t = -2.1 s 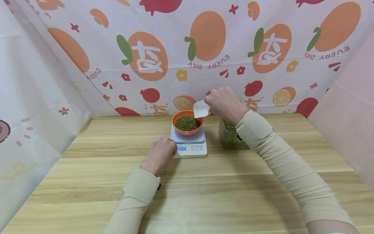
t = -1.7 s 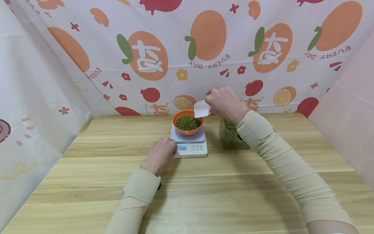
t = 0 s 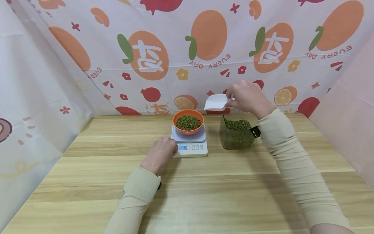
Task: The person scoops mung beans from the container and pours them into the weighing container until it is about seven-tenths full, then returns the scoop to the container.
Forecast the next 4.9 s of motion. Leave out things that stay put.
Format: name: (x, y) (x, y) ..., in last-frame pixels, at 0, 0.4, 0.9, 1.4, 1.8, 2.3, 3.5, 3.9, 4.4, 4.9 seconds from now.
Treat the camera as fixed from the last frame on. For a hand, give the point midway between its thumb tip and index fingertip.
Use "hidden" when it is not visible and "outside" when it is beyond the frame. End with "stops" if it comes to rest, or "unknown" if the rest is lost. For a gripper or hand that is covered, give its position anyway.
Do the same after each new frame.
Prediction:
white plastic scoop: (217, 102) (222, 102) (225, 100) (231, 101) (234, 103) (237, 105) (245, 115) (245, 117) (245, 123) (247, 126)
right hand: (218, 103) (223, 103) (228, 102) (233, 102) (236, 104) (240, 104) (243, 112) (243, 114) (243, 120) (244, 122)

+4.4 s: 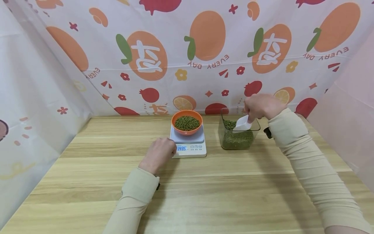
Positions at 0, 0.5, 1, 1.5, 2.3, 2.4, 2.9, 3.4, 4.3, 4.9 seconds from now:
white plastic scoop: (244, 124) (245, 126) (247, 128) (245, 131) (242, 131) (241, 132) (240, 132) (239, 131) (233, 129) (232, 128)
right hand: (241, 121) (243, 122) (243, 123) (242, 125) (238, 129) (238, 130) (235, 129) (234, 129) (230, 129) (230, 130)

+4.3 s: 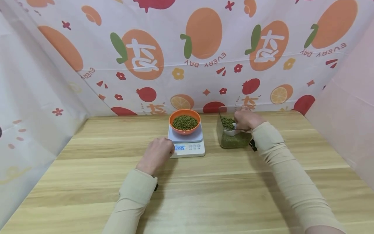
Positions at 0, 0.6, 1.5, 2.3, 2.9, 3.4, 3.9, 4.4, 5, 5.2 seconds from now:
white plastic scoop: (231, 128) (230, 127) (230, 125) (230, 123) (232, 121) (232, 121) (233, 120) (234, 119) stops
right hand: (229, 127) (228, 129) (229, 127) (229, 125) (232, 124) (232, 123) (234, 122) (234, 122) (237, 121) (237, 121)

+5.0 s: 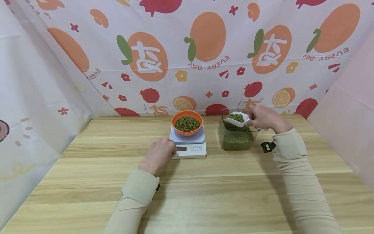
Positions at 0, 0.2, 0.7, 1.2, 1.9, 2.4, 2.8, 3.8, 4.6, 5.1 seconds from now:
white plastic scoop: (237, 119) (238, 119) (237, 119) (236, 118) (232, 115) (228, 114) (221, 113) (209, 114) (202, 115) (201, 115)
right hand: (239, 123) (240, 123) (239, 124) (239, 124) (235, 122) (230, 121) (225, 120) (211, 119) (203, 119) (202, 117)

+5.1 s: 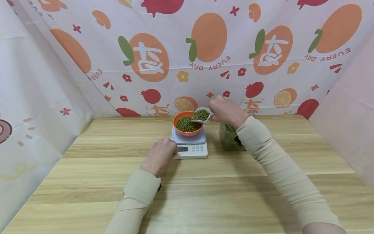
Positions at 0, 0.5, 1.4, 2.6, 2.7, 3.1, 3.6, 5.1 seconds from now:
white plastic scoop: (202, 115) (201, 114) (199, 112) (200, 110) (200, 110) (204, 109) (212, 105) (232, 109)
right hand: (203, 117) (200, 114) (200, 109) (201, 105) (202, 106) (205, 106) (213, 104) (236, 108)

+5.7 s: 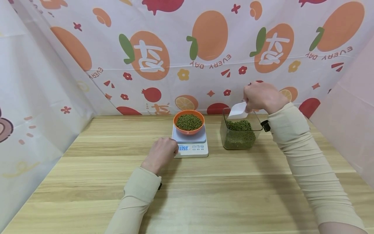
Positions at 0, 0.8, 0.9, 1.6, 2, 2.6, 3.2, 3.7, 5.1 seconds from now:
white plastic scoop: (238, 111) (240, 117) (240, 119) (242, 125) (242, 129) (240, 132) (238, 132) (234, 130) (233, 129)
right hand: (239, 108) (239, 114) (240, 116) (240, 122) (240, 126) (239, 129) (236, 129) (232, 129) (232, 130)

